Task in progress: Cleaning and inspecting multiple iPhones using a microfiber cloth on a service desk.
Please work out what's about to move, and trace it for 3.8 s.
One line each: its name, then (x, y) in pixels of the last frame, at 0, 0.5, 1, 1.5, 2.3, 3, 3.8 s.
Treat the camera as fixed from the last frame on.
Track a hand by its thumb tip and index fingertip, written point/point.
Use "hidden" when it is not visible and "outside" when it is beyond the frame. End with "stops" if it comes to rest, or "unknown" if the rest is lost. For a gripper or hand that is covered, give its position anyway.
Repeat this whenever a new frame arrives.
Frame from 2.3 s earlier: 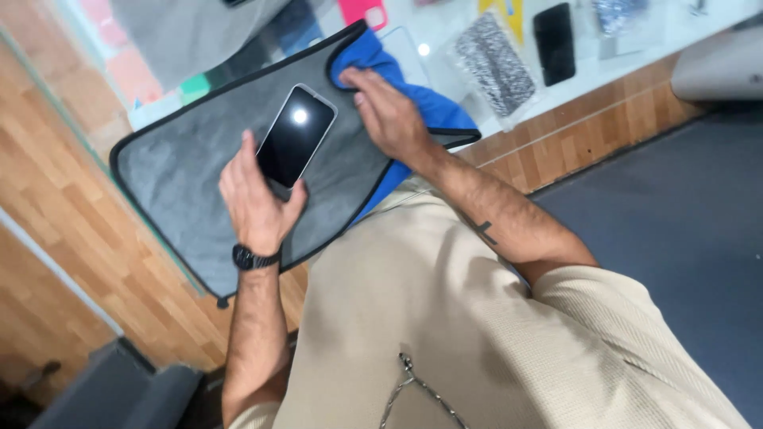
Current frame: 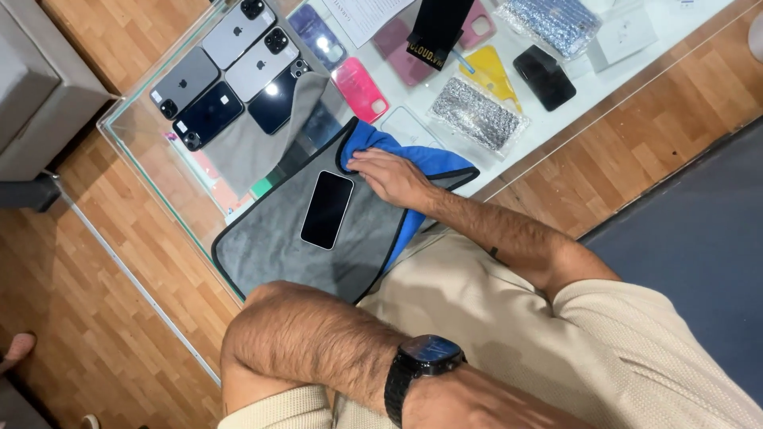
lavender iPhone: (327, 210) (327, 210) (327, 210) (323, 218) (325, 247) (327, 247) (328, 219)
grey and blue microfiber cloth: (328, 220) (326, 222) (327, 233) (315, 241) (309, 242) (309, 244) (320, 238)
right hand: (362, 173)/(349, 165) (359, 173)/(348, 169) (356, 175)/(345, 173) (339, 215)/(320, 205) (322, 255)/(297, 256) (319, 263)/(296, 259) (328, 227)/(306, 206)

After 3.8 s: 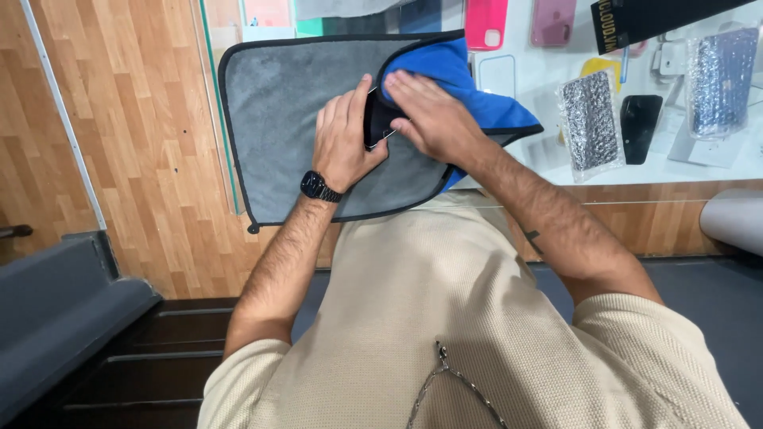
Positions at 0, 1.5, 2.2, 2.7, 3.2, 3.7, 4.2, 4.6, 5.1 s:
lavender iPhone: (386, 113) (357, 146) (433, 154) (437, 174) (425, 171) (447, 169) (561, 194) (631, 214) (652, 214)
grey and blue microfiber cloth: (355, 125) (380, 124) (366, 122) stops
left hand: (380, 140)/(366, 78) (333, 217)/(385, 141) (411, 204)/(378, 150) (404, 218)/(374, 186) (396, 224)/(324, 176) (411, 218)/(379, 130) (542, 230)/(541, 156) (610, 229)/(616, 192) (654, 221)/(639, 194)
right hand: (393, 123)/(387, 83) (431, 97)/(434, 65) (508, 184)/(487, 105) (458, 229)/(424, 135) (437, 201)/(395, 119) (471, 201)/(446, 136) (619, 211)/(622, 158) (688, 249)/outside (718, 216)/(732, 224)

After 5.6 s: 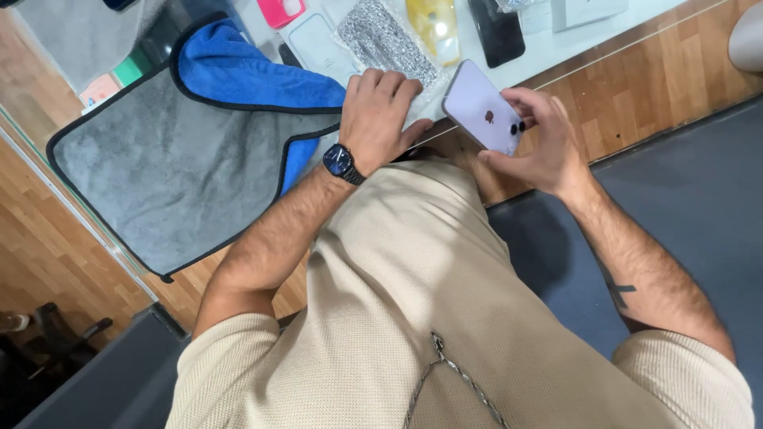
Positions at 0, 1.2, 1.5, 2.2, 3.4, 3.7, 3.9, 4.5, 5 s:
lavender iPhone: (484, 110) (448, 114) (437, 107) (390, 63) (383, 50) (385, 49) (385, 48) (385, 45) (390, 44)
left hand: (431, 122)/(417, 90) (400, 106)/(407, 89) (409, 104)/(415, 94) (408, 98)/(408, 93) (416, 98)/(420, 91) (415, 97)/(419, 89) (414, 95)/(418, 84) (413, 99)/(416, 91) (419, 142)/(414, 129)
right hand: (486, 155)/(504, 95) (453, 154)/(474, 112) (435, 144)/(459, 103) (426, 122)/(432, 80) (407, 109)/(413, 92) (410, 106)/(411, 90) (414, 105)/(410, 90) (424, 99)/(415, 84) (447, 75)/(441, 68)

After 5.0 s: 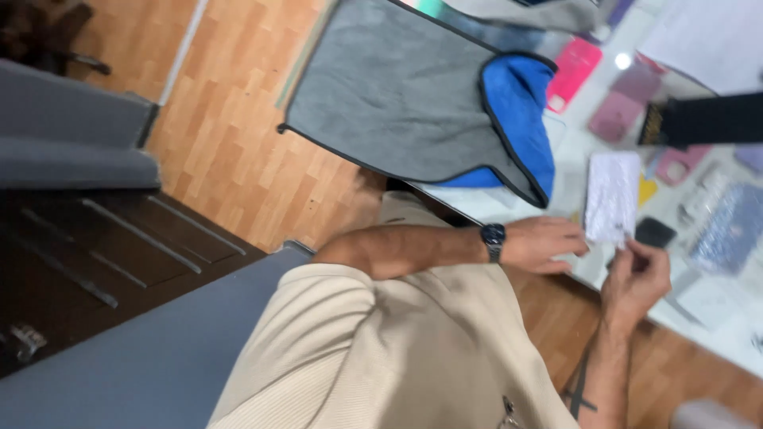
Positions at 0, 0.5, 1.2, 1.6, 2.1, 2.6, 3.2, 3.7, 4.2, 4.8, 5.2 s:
lavender iPhone: (612, 197) (644, 223) (642, 200) stops
bubble wrap sleeve: (612, 197) (644, 223) (642, 200) stops
dark navy iPhone: outside outside outside outside outside outside (570, 5) (567, 7) (489, 20) (429, 106) (426, 106)
light grey cloth: (525, 12) (525, 12) (525, 12) outside stops
left hand: (572, 265)/(580, 255) (516, 213)/(516, 208) (412, 130)/(420, 116) (345, 113)/(354, 105) (361, 104)/(371, 94) (358, 109)/(363, 91) (350, 114)/(361, 103) (349, 114)/(361, 101) (354, 106)/(365, 89) (380, 123)/(381, 64) (384, 114)/(401, 65)
right hand: (629, 252)/(631, 244) (679, 267)/(684, 268) (579, 65)/(587, 53) outside outside outside (537, 37)/outside (526, 33)/outside (463, 47)/(474, 14) (420, 120)/(412, 67) (437, 95)/(443, 76)

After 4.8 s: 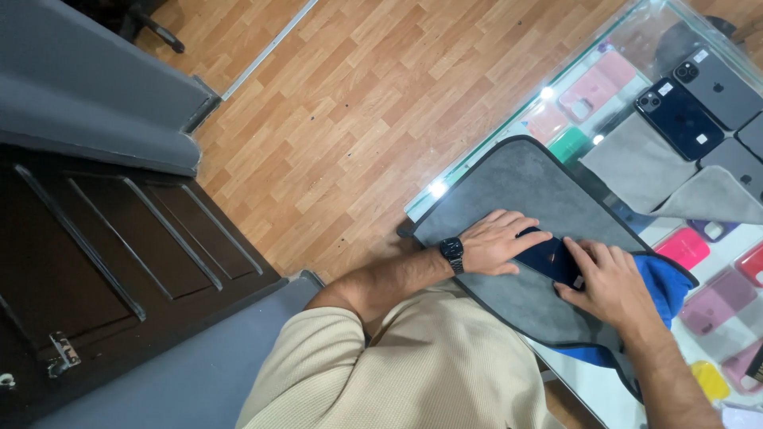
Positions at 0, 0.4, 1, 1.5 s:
grey and blue microfiber cloth: (551, 260) (551, 260) (547, 250) (542, 243)
dark navy iPhone: (552, 259) (544, 259) (542, 246) (538, 249)
left hand: (515, 272)/(548, 235) (519, 263)/(558, 234) (530, 257)/(553, 225) (522, 259)/(551, 222)
right hand: (559, 288)/(568, 240) (590, 280)/(602, 266) (635, 285)/(644, 265) (582, 262)/(590, 246)

